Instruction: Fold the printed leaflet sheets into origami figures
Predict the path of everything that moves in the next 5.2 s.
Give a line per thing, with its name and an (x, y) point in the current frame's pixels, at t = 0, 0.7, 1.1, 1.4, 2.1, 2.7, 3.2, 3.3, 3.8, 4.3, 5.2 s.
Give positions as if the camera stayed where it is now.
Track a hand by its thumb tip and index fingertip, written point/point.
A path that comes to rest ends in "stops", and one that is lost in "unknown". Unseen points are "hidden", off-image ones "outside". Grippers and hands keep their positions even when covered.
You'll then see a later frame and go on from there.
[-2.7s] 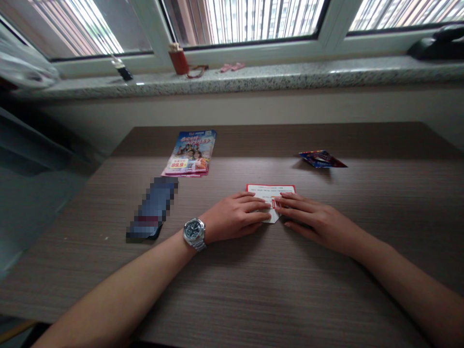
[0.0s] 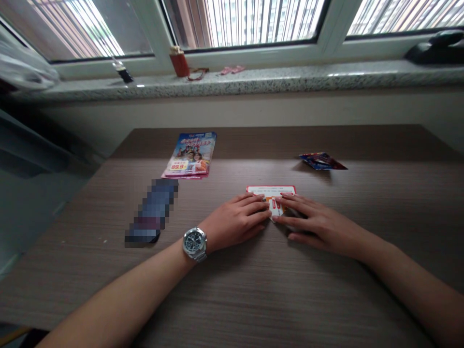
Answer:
left hand: (265, 227)/(275, 215) (264, 228)/(278, 211) (266, 228)/(277, 210) (266, 229)/(276, 209) (266, 229)/(276, 210) (264, 226)/(277, 207) (262, 223)/(267, 220) (264, 224)/(270, 220) (264, 223)/(268, 224) (264, 224)/(268, 223) (268, 218)/(274, 204)
right hand: (292, 235)/(274, 220) (291, 234)/(275, 214) (292, 234)/(276, 221) (292, 234)/(275, 221) (291, 234)/(274, 223) (291, 231)/(275, 215) (291, 230)/(276, 214) (291, 232)/(275, 218) (290, 240)/(274, 227) (289, 237)/(272, 227) (290, 244)/(273, 232)

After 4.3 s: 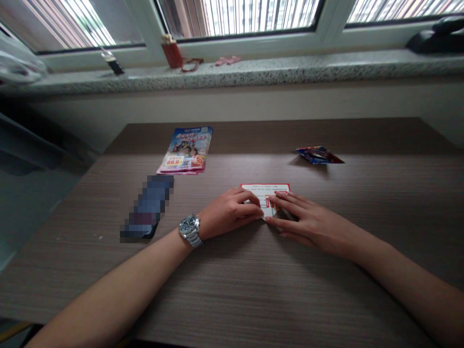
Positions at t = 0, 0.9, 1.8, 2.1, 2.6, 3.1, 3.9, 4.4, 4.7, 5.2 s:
left hand: (260, 218)/(263, 217) (264, 213)/(269, 199) (264, 210)/(269, 192) (265, 211)/(270, 200) (266, 229)/(274, 207) (266, 232)/(276, 207) (263, 231)/(278, 204) (263, 230)/(277, 206) (259, 224)/(275, 208) (247, 203)/(258, 189)
right hand: (285, 231)/(267, 221) (285, 238)/(269, 226) (284, 242)/(267, 225) (285, 237)/(268, 224) (289, 233)/(272, 219) (289, 235)/(271, 219) (288, 234)/(271, 218) (289, 229)/(272, 216) stops

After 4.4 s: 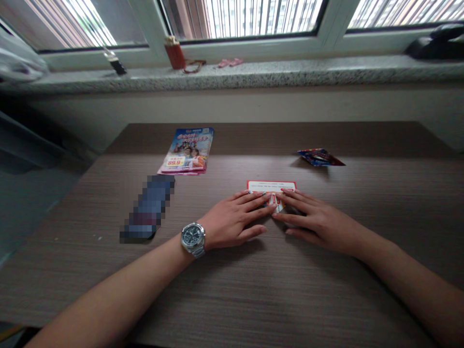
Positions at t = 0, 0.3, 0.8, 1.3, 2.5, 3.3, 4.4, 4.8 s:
left hand: (265, 231)/(279, 207) (261, 225)/(277, 209) (249, 205)/(260, 190) (257, 212)/(263, 187) (267, 232)/(278, 207) (269, 235)/(278, 211) (264, 242)/(279, 220) (263, 248)/(275, 214)
right hand: (290, 230)/(274, 218) (291, 231)/(274, 217) (292, 230)/(275, 217) (291, 231)/(274, 217) (286, 217)/(274, 196) stops

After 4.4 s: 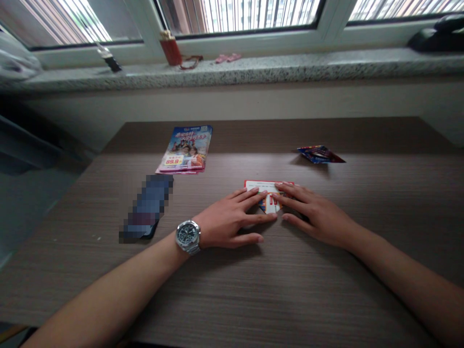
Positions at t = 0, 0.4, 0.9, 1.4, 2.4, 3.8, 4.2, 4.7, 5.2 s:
left hand: (263, 241)/(278, 218) (262, 246)/(274, 212) (262, 246)/(277, 211) (269, 243)/(279, 212) (272, 250)/(282, 215) (269, 252)/(280, 215) (271, 248)/(281, 214) (273, 237)/(280, 216) (264, 206)/(273, 196)
right hand: (286, 216)/(272, 197) (286, 216)/(272, 197) (286, 217)/(272, 197) (286, 210)/(273, 196) (292, 196)/(294, 197) (297, 191)/(299, 193) (290, 195)/(285, 189) (286, 196)/(281, 180) (284, 200)/(280, 187)

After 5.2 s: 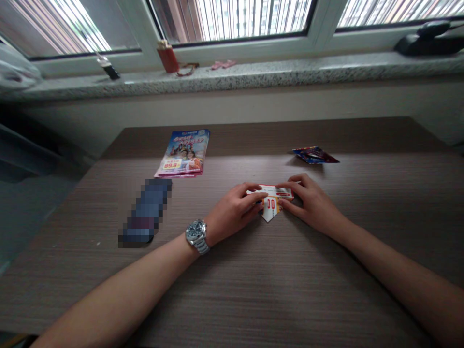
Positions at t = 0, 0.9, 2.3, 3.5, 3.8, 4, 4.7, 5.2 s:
left hand: (261, 207)/(270, 197) (257, 204)/(256, 192) (260, 217)/(269, 208) stops
right hand: (281, 201)/(277, 188) (280, 202)/(276, 188) (283, 219)/(268, 208) (278, 221)/(267, 202) (278, 221)/(266, 202) (278, 220)/(266, 203) (279, 220)/(268, 198) (281, 218)/(271, 198)

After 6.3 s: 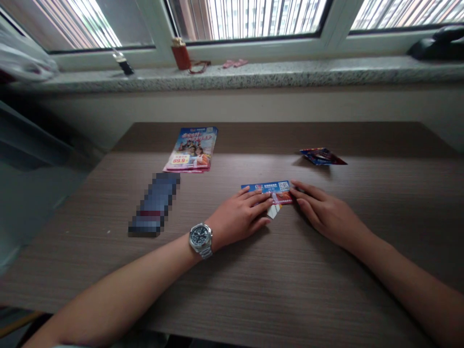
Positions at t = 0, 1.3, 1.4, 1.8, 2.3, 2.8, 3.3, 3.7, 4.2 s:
left hand: (270, 221)/(277, 203) (268, 218)/(273, 196) (267, 217)/(271, 196) (262, 219)/(271, 198) (263, 227)/(275, 206) (266, 237)/(280, 220) stops
right hand: (299, 204)/(287, 191) (284, 214)/(274, 193) (285, 212)/(276, 193) (288, 209)/(277, 192) (288, 208)/(277, 192) (286, 209)/(272, 193) (287, 206)/(273, 190) (287, 206)/(273, 190) (290, 205)/(278, 188)

